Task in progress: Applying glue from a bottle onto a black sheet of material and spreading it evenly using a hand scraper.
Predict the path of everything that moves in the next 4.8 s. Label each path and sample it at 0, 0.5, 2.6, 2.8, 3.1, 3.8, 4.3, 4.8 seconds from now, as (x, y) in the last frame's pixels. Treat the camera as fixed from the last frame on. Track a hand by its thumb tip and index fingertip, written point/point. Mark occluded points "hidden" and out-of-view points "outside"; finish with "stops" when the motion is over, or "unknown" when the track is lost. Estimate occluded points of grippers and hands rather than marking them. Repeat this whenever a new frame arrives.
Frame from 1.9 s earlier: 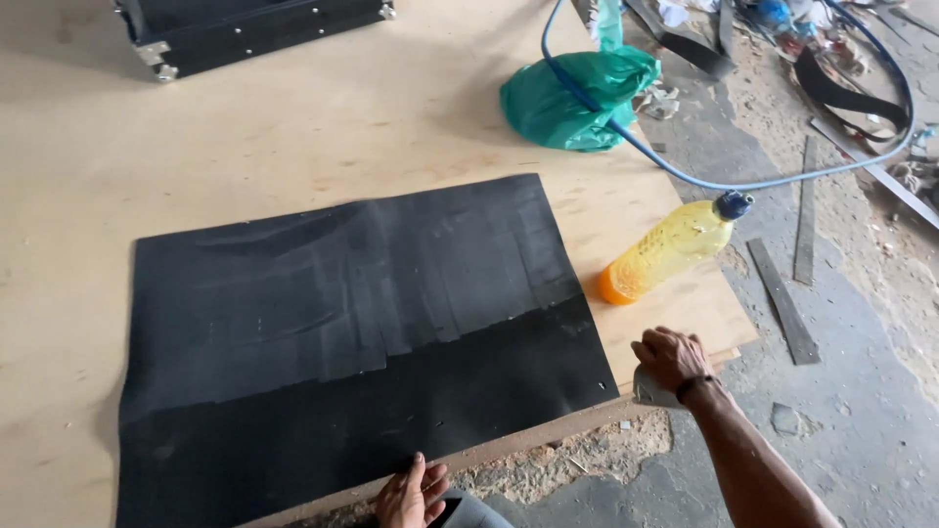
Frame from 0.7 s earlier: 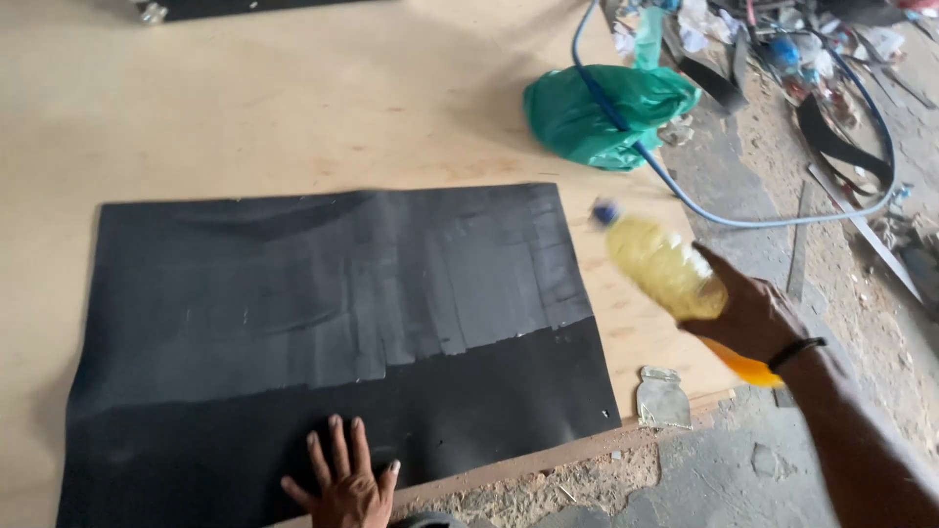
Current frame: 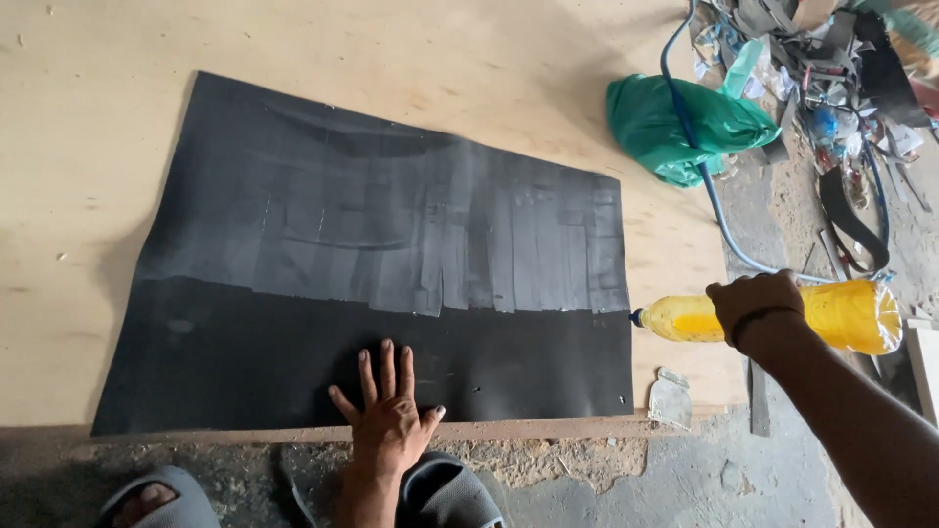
flat gray hand scraper: (669, 399) (669, 399) (680, 393) (676, 405) (691, 375) (617, 301) (614, 306) (607, 299)
right hand: (732, 324)/(724, 303) (727, 313)/(720, 300) (658, 387)/(687, 384) (653, 392)/(685, 390) (687, 394)/(703, 378) (626, 319)/(610, 315) (623, 317)/(612, 319) (631, 303)/(615, 302)

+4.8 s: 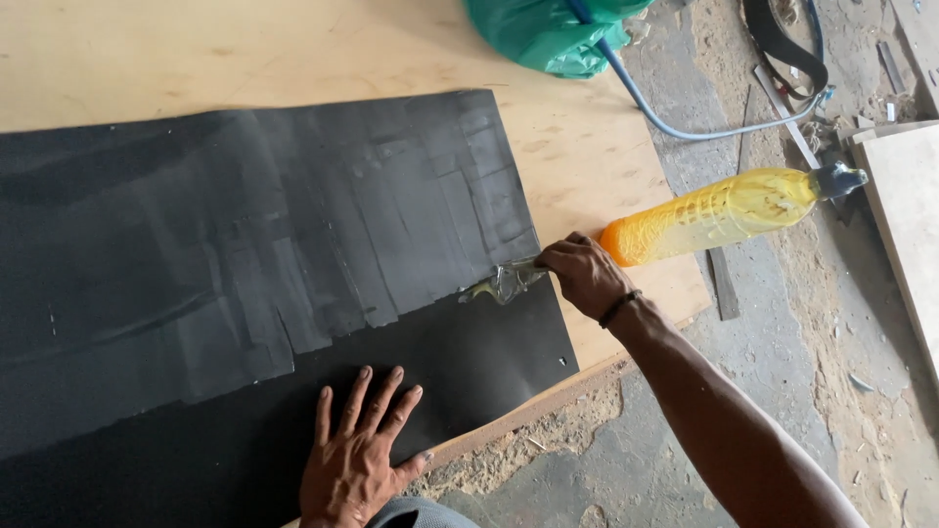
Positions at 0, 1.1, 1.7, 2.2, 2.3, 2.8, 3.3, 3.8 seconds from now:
flat gray hand scraper: (519, 274) (532, 303) (547, 357) (560, 389) (560, 392) (542, 348) (484, 285) (508, 356)
right hand: (554, 260)/(535, 264) (553, 305)/(549, 306) (573, 358)/(560, 359) (576, 400)/(567, 391) (579, 403)/(569, 396) (568, 351)/(557, 348) (508, 283)/(501, 286) (536, 353)/(520, 358)

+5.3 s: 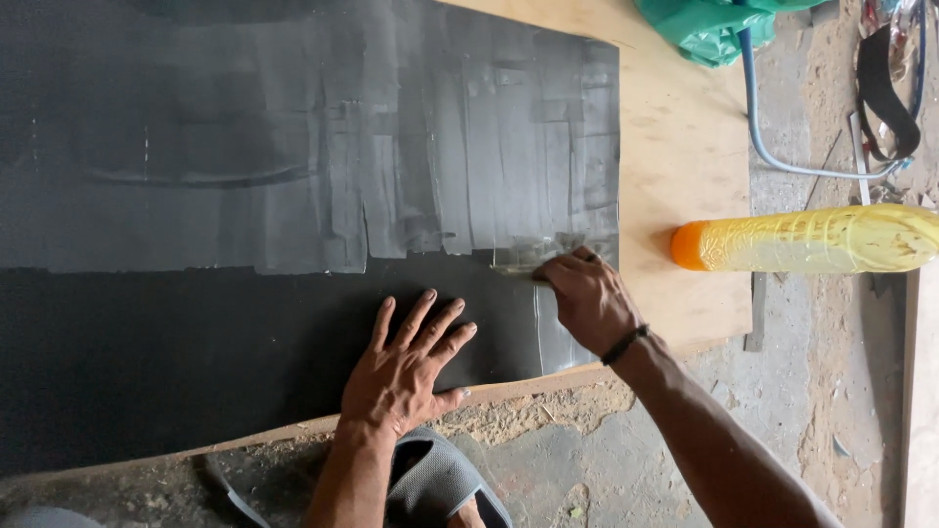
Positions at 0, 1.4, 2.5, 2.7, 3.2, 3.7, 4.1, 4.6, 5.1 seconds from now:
flat gray hand scraper: (521, 270) (524, 282) (485, 368) (488, 395) (385, 375) outside outside outside outside
left hand: (466, 394)/(475, 322) (469, 397)/(478, 320) (369, 409)/(310, 323) (366, 412)/(311, 316) outside outside outside outside outside
right hand: (547, 275)/(535, 280) (557, 297)/(545, 293) (501, 377)/(488, 374) (506, 405)/(494, 399) (405, 374)/(385, 355) outside outside outside outside

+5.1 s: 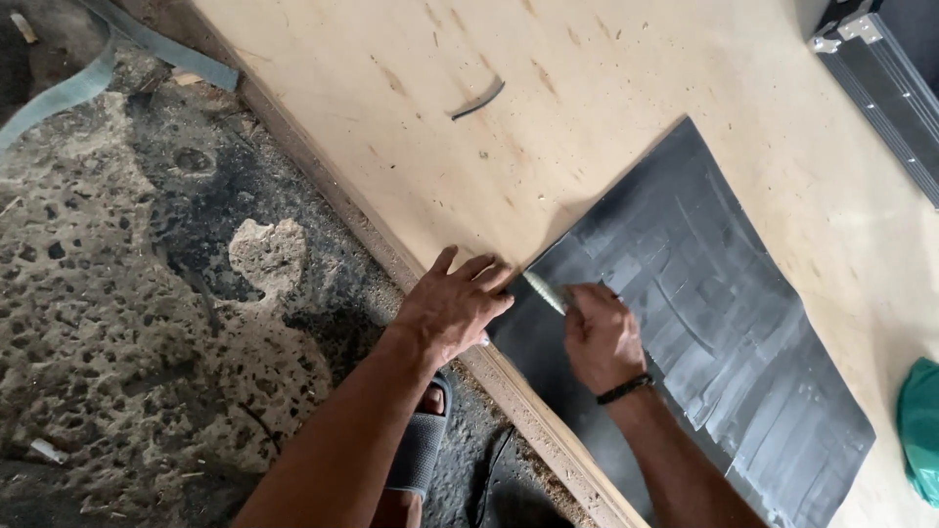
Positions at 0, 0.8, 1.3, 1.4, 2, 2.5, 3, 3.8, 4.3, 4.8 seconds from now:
flat gray hand scraper: (547, 293) (519, 315) (499, 340) (490, 344) (618, 285) (556, 343) (571, 374) (572, 383) (606, 387) (635, 354)
left hand: (481, 337)/(504, 299) (482, 331)/(503, 265) (446, 296)/(508, 278) (431, 282)/(513, 273) (465, 329)/(505, 278) (464, 324)/(507, 275) (452, 296)/(511, 277) (463, 328)/(503, 278) (453, 308)/(512, 279) (466, 328)/(502, 280)
right hand: (570, 308)/(562, 299) (534, 337)/(523, 330) (521, 351)/(500, 340) (519, 358)/(495, 344) (635, 298)/(636, 283) (576, 360)/(564, 354) (601, 390)/(597, 376) (604, 393)/(579, 388) (634, 409)/(625, 401) (649, 370)/(641, 358)

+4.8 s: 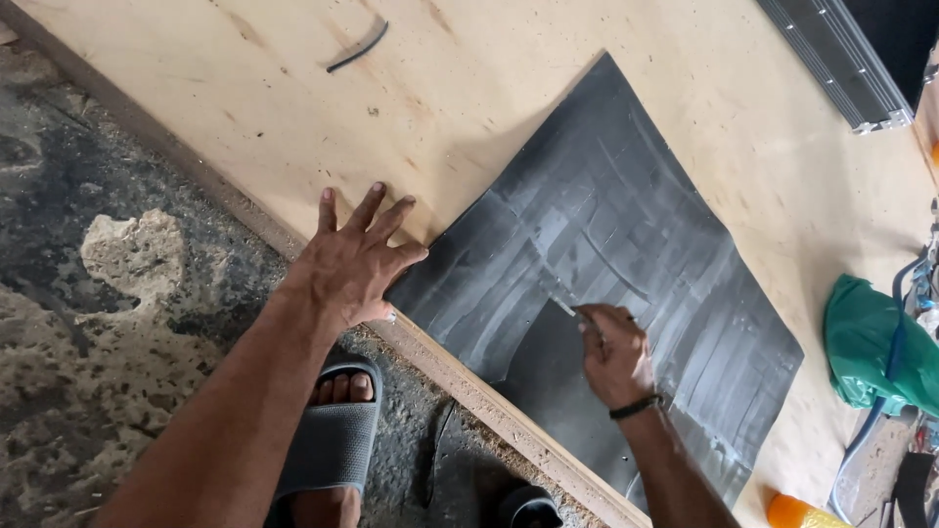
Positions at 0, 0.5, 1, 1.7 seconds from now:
flat gray hand scraper: (569, 309) (505, 397) (611, 335) (529, 432)
left hand: (381, 307)/(416, 250) (347, 267)/(426, 244) (384, 314)/(422, 248) (375, 308)/(422, 245)
right hand: (584, 324)/(575, 313) (537, 408)/(513, 394) (618, 346)/(615, 336) (562, 444)/(538, 438)

